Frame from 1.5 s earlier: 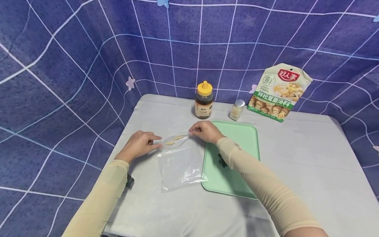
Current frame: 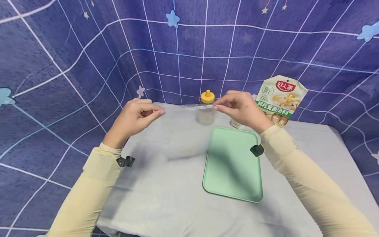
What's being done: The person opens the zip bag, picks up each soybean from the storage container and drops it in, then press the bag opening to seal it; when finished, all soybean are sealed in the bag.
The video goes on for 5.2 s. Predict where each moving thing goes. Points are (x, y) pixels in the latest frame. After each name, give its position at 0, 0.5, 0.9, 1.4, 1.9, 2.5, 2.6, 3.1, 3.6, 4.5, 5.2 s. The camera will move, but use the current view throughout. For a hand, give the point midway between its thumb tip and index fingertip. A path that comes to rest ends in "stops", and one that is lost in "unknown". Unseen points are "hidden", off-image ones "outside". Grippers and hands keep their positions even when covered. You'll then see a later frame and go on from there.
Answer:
clear zip bag with soybeans: (188, 131) (189, 129) (192, 131) (197, 134) (200, 139) (214, 142) (213, 141) (217, 142) stops
left hand: (159, 113) (159, 109) (161, 112) (170, 107) (207, 122) (206, 122) (205, 123) (206, 123) (208, 124) (204, 125) (203, 126)
right hand: (210, 107) (215, 106) (218, 109) (219, 116) (216, 121) (218, 121) (215, 123) (220, 123) stops

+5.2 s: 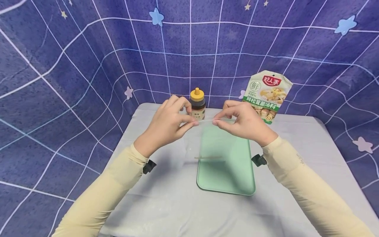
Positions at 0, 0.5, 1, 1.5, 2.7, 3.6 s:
clear zip bag with soybeans: (207, 140) (208, 138) (209, 138) (211, 138) (208, 137) (171, 159)
left hand: (191, 123) (194, 120) (197, 120) (199, 119) (184, 119) (150, 127)
right hand: (209, 122) (210, 119) (208, 121) (220, 118) (231, 116) (194, 132)

